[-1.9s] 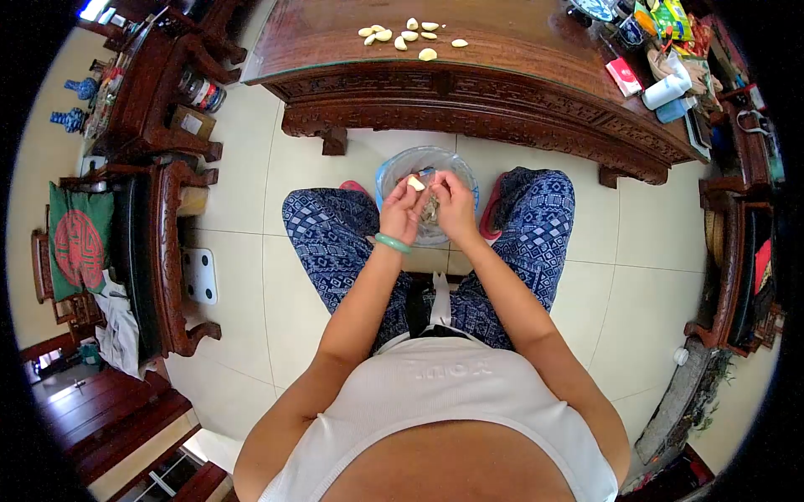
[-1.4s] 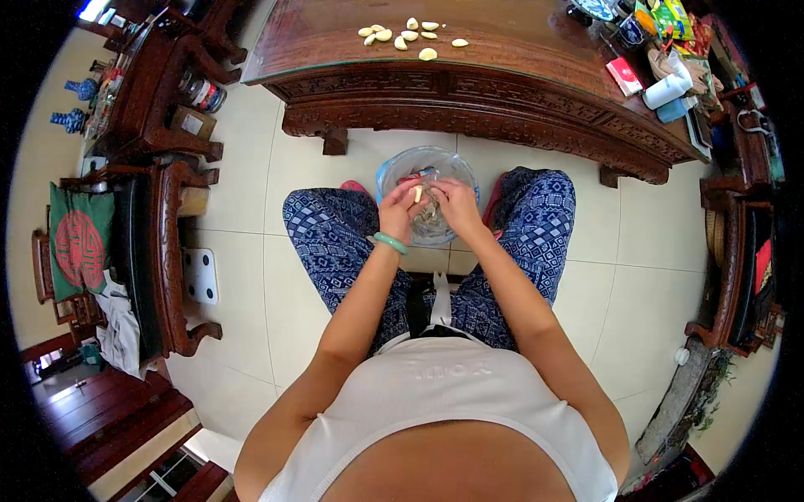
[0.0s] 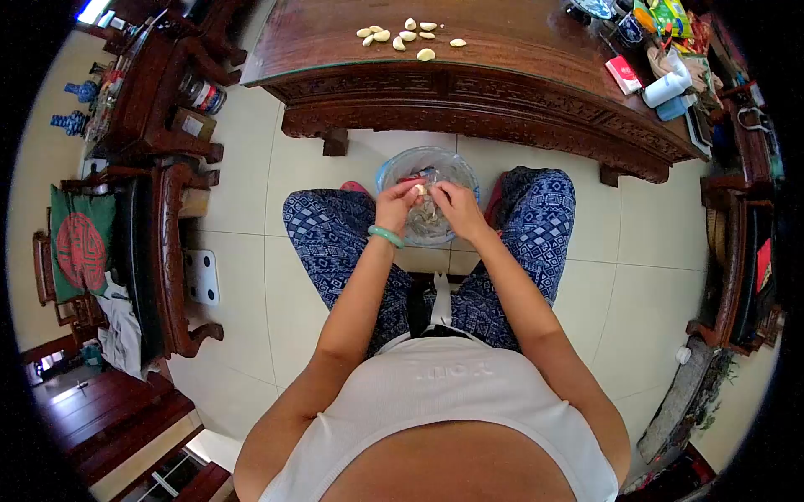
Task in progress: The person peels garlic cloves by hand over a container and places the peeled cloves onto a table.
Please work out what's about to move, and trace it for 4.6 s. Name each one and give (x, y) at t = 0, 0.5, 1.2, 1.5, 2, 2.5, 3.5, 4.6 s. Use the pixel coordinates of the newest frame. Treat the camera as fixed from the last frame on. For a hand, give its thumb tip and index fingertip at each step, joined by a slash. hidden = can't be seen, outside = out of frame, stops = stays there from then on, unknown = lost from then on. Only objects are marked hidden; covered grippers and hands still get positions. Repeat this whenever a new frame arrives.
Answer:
left hand: (419, 188)/(424, 182) (424, 193)/(427, 181) (424, 195)/(428, 180) (424, 197)/(429, 183) (428, 204)/(432, 186) (416, 191)/(420, 182) (417, 193)/(419, 184) (423, 198)/(425, 188)

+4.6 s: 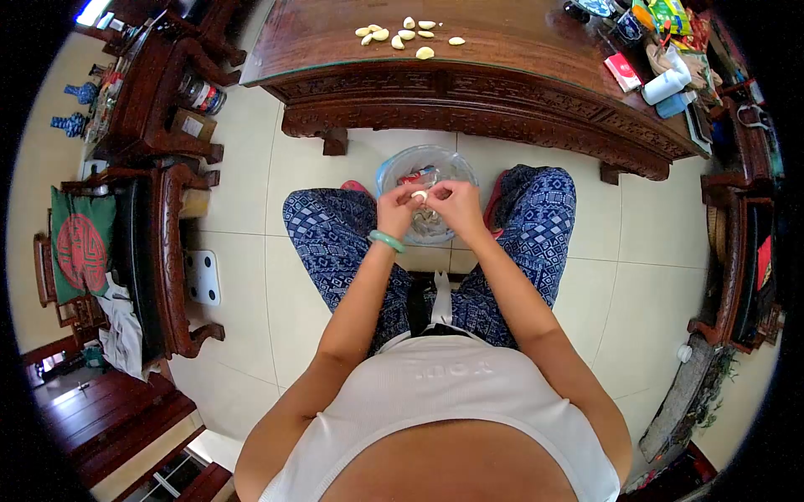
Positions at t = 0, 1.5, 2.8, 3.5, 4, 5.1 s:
right hand: (428, 197)/(433, 195) (429, 196)/(429, 195) (433, 198)/(432, 204) (439, 186)/(442, 191) (433, 183)/(438, 180) (438, 182)/(444, 180)

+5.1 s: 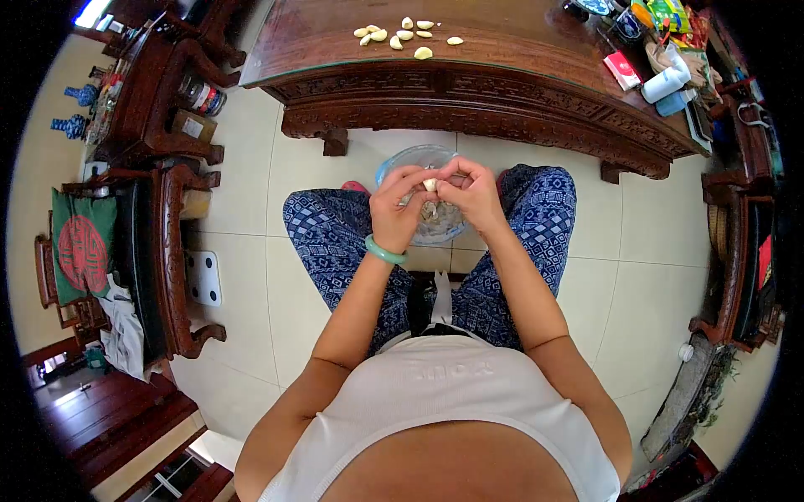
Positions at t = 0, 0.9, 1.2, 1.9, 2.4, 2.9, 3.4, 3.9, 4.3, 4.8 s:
pale garlic clove: (430, 184) (425, 180) (419, 179) (411, 176) (423, 175) (431, 180) (427, 177) (424, 180) (428, 184) (426, 187)
left hand: (429, 193)/(433, 174) (428, 188)/(431, 165) (418, 182)/(422, 167) (399, 176)/(409, 170) (415, 179)/(417, 168) (428, 187)/(429, 170) (421, 180)/(423, 167) (425, 189)/(423, 173) (431, 189)/(430, 176) (414, 184)/(427, 178)
right hand: (437, 182)/(443, 180) (435, 179)/(433, 177) (438, 179)/(436, 179) (427, 185)/(425, 175) (431, 177)/(427, 168) (438, 182)/(440, 175) (439, 178)/(433, 167) (438, 180)/(435, 177) stops

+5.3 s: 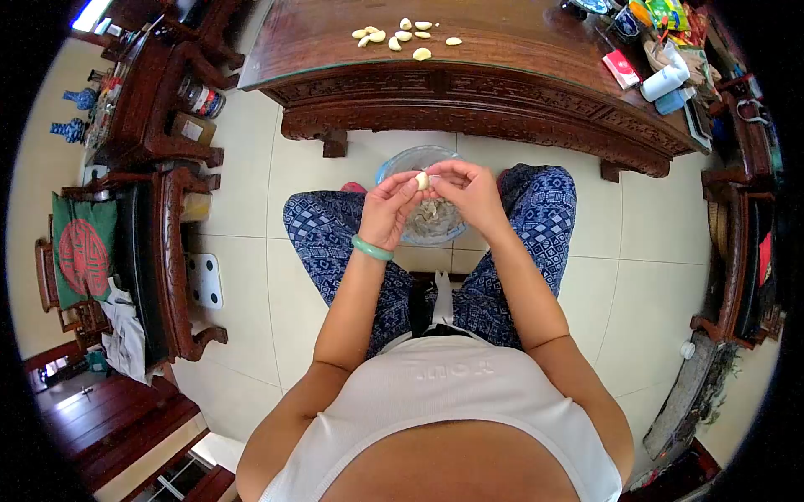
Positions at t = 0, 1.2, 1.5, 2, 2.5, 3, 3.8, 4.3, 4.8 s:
pale garlic clove: (422, 181) (427, 187) (428, 191) (426, 189) (415, 178) (405, 183) (411, 181) (413, 183) (408, 178)
left hand: (411, 182)/(419, 174) (435, 202)/(429, 172) (433, 201)/(429, 175) (431, 200)/(428, 175) (406, 179)/(416, 173) (393, 179)/(401, 178) (405, 180)/(411, 170) (410, 184)/(413, 172) (401, 179)/(406, 169)

